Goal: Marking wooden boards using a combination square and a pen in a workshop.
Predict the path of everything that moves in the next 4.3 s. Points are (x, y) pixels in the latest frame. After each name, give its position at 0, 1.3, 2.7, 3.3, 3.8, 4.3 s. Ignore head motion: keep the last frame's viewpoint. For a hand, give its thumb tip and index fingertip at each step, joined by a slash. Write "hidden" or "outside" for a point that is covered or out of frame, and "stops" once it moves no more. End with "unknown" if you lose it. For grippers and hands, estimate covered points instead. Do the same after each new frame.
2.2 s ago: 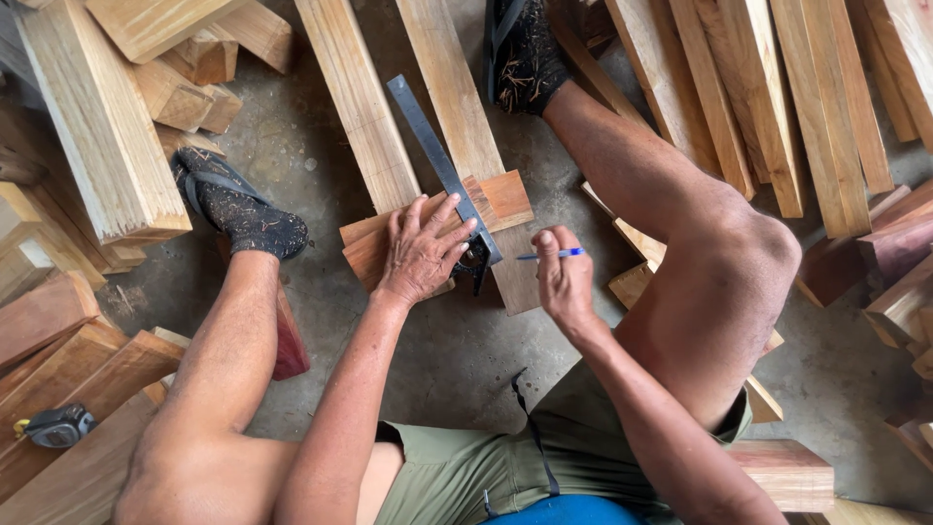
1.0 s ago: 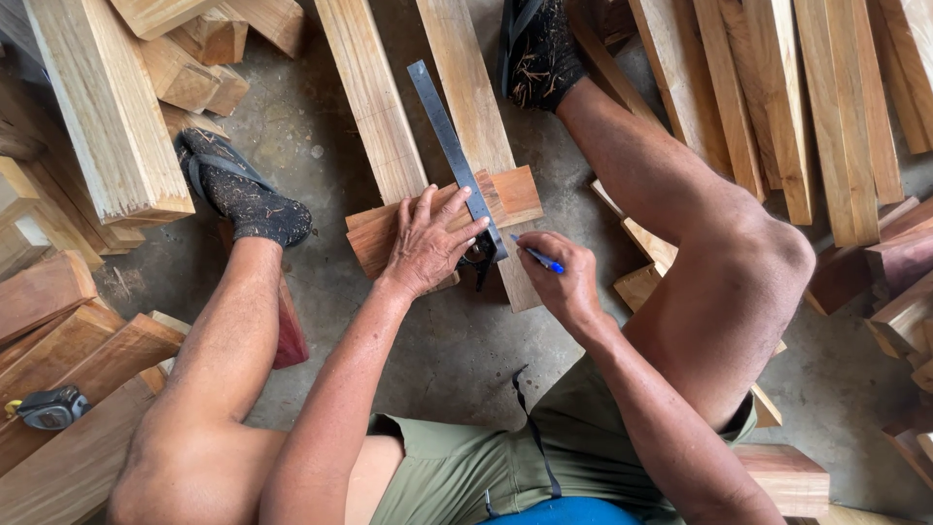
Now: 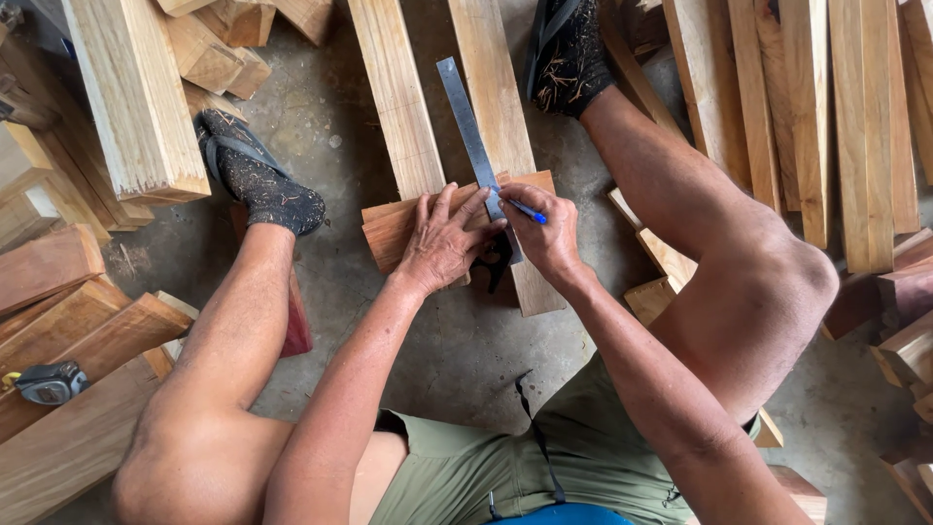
metal combination square: (478, 157) (479, 162) (421, 224) (395, 179) (400, 175) (404, 175)
blue ballpoint pen: (522, 209) (525, 232) (486, 293) (476, 248) (491, 246) (498, 241)
short reddish-brown board: (436, 226) (441, 225) (460, 222) (452, 217) (464, 208) (461, 207)
left hand: (479, 247)/(502, 233) (487, 246)/(502, 227) (416, 269)/(413, 263) (471, 272)/(443, 219) (469, 236)/(470, 192) (477, 235)/(477, 194)
right hand: (505, 202)/(505, 191) (518, 242)/(512, 246) (497, 311)/(487, 278) (480, 271)/(467, 237) (484, 263)/(474, 231) (489, 257)/(483, 228)

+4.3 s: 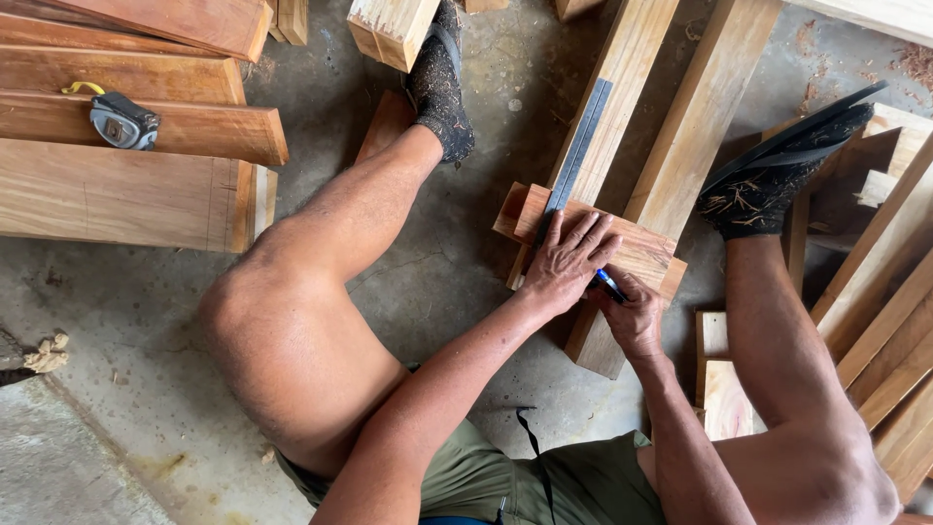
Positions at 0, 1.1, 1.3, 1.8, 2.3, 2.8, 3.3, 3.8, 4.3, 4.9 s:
blue ballpoint pen: (609, 283) (611, 283) (665, 243) (542, 198) (539, 202) (545, 189) (549, 188) (568, 154) (557, 160) (606, 265)
left hand: (590, 265)/(619, 234) (586, 263)/(619, 236) (588, 257)/(622, 235) (602, 256)/(606, 222) (610, 249)/(604, 213) (611, 255)/(603, 214) (612, 251)/(606, 213) (593, 267)/(614, 245) (592, 266)/(618, 239) (586, 254)/(614, 227)
right hand: (591, 291)/(603, 264) (594, 291)/(606, 263) (633, 254)/(628, 249) (535, 216)/(546, 206) (535, 217)/(546, 209) (541, 208)/(551, 198) (539, 210)/(548, 199) (553, 172)/(566, 168) (548, 170)/(557, 164) (605, 278)/(608, 254)

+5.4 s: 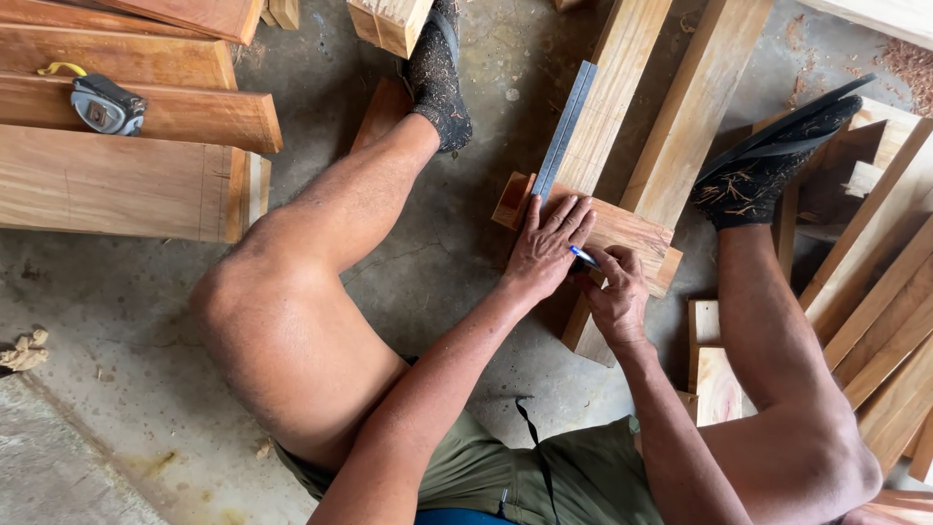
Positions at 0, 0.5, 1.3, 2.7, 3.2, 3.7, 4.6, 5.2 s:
metal combination square: (553, 157) (562, 156) (548, 179) (627, 172) (856, 224) outside (931, 324) (742, 289)
blue ballpoint pen: (585, 257) (605, 266) hidden hidden outside (715, 405) (759, 407) (660, 364)
short reddish-brown board: (595, 227) (594, 224) (598, 274) hidden hidden hidden hidden hidden
short orange-brown board: (509, 200) (509, 200) (509, 200) (509, 200) (509, 200) (509, 200) (539, 252) (547, 219)
left hand: (572, 242)/(591, 209) (576, 232)/(587, 193) (530, 156)/(514, 131) (586, 150)/(568, 124) (656, 222)/(649, 182) (688, 401)/(708, 341) (579, 241)/(587, 278) (582, 261)/(582, 246)
right hand: (577, 278)/(590, 247) (584, 281)/(613, 250) (626, 306)/(581, 292) (793, 117)/(776, 88) (742, 241)/(715, 216) (689, 381)/(678, 350) (733, 373)/(728, 349) (637, 341)/(631, 323)

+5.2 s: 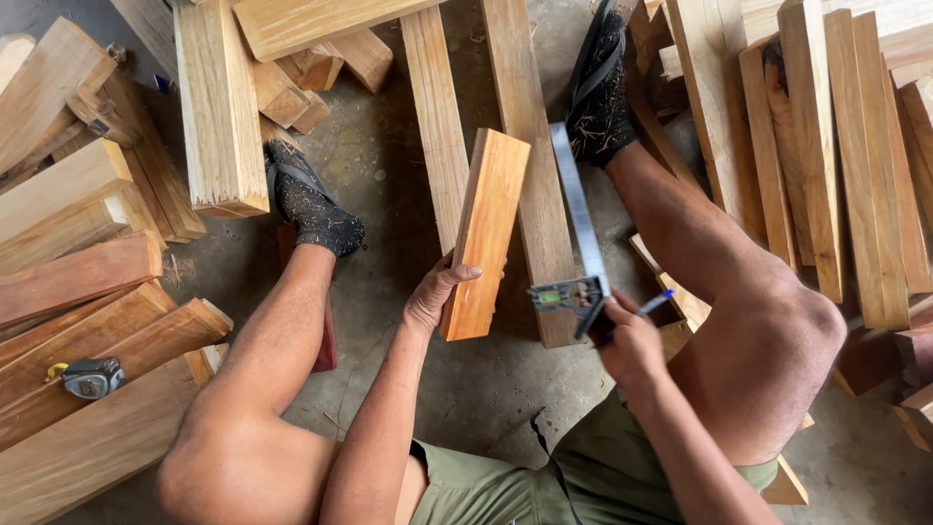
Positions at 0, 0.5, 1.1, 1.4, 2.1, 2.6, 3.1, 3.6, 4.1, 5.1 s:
metal combination square: (582, 226) (558, 221) (558, 221) (558, 221) (563, 235) (568, 238) (596, 215) (574, 233) (536, 231) (559, 214)
blue ballpoint pen: (649, 306) (601, 302) (545, 279) (557, 276) (589, 306) (613, 308) (664, 330) (627, 335) (577, 295) (575, 305)
short orange-brown board: (485, 235) (484, 238) (506, 233) (507, 233) (501, 213) (498, 235) (450, 243) (516, 248) (527, 245) (518, 248)
left hand: (475, 270)/(494, 250) (470, 265)/(500, 246) (493, 273)/(502, 250) (492, 273)/(502, 250) (474, 260)/(473, 218) (465, 274)/(465, 244) (465, 249)/(463, 249) (526, 273)/(526, 276) (502, 292)/(485, 239) (526, 278)/(536, 250)
right hand: (613, 297)/(604, 282) (585, 294)/(588, 294) (519, 265)/(520, 253) (532, 257)/(533, 248) (567, 295)/(585, 284) (590, 299)/(592, 289) (628, 299)/(623, 284) (599, 311)/(597, 300) (563, 281)/(561, 274) (565, 285)/(563, 277)

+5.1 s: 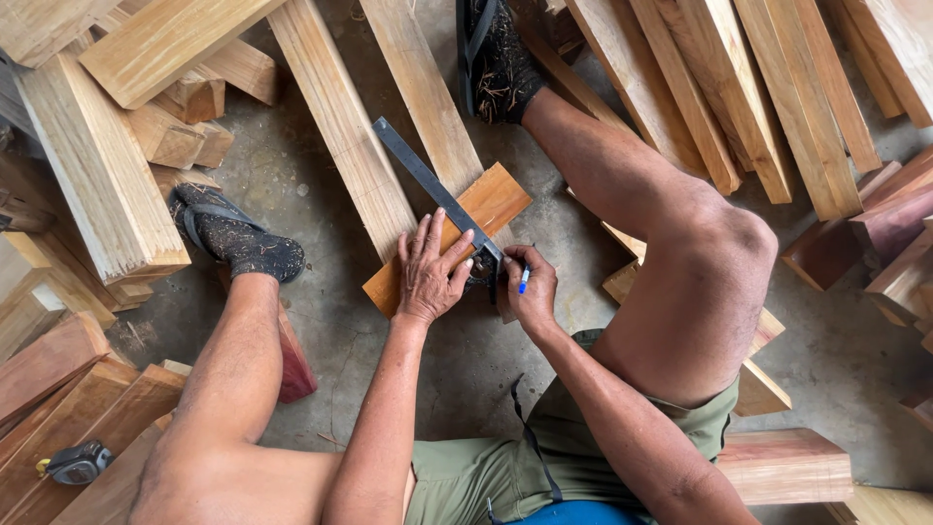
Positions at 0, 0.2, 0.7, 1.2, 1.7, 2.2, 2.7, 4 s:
blue ballpoint pen: (525, 277) (525, 277) (526, 276) (524, 275) (504, 208) (483, 207) (527, 255) (523, 226)
left hand: (469, 263)/(472, 232) (468, 261)/(472, 232) (469, 260)/(472, 231) (469, 263)/(472, 233) (474, 263)/(474, 233) (474, 265)/(477, 237) (474, 261)/(475, 233) (481, 247)/(481, 223)
right hand: (510, 259)/(507, 252) (510, 259)/(507, 252) (510, 258)/(507, 252) (511, 256)/(521, 239) (481, 209)/(478, 200) (468, 211)/(461, 200) (510, 255)/(509, 252) (507, 242)/(503, 242)

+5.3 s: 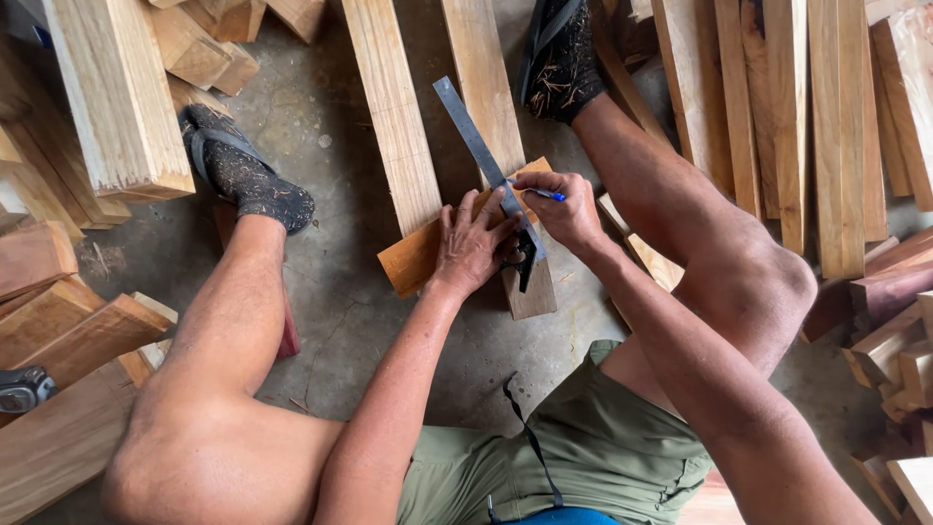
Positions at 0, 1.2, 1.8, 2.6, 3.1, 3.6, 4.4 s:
metal combination square: (490, 171) (454, 233) (362, 200) (431, 212) (419, 208) (420, 192) (423, 191)
blue ballpoint pen: (542, 193) (502, 263) (483, 209) (489, 281) (485, 267) (497, 265) (501, 261)
short orange-brown board: (468, 226) (472, 227) (485, 220) (487, 223) stops
left hand: (512, 244)/(522, 221) (478, 242)/(457, 226) (374, 253)/(380, 237) (433, 254)/(422, 259) (431, 262)/(400, 239) (484, 256)/(486, 221) (487, 256)/(492, 221)
right hand: (527, 194)/(520, 182) (489, 278)/(484, 272) (496, 252)/(479, 193) (496, 298)/(489, 263) (495, 281)/(488, 250) (506, 276)/(493, 248) (503, 275)/(496, 245)

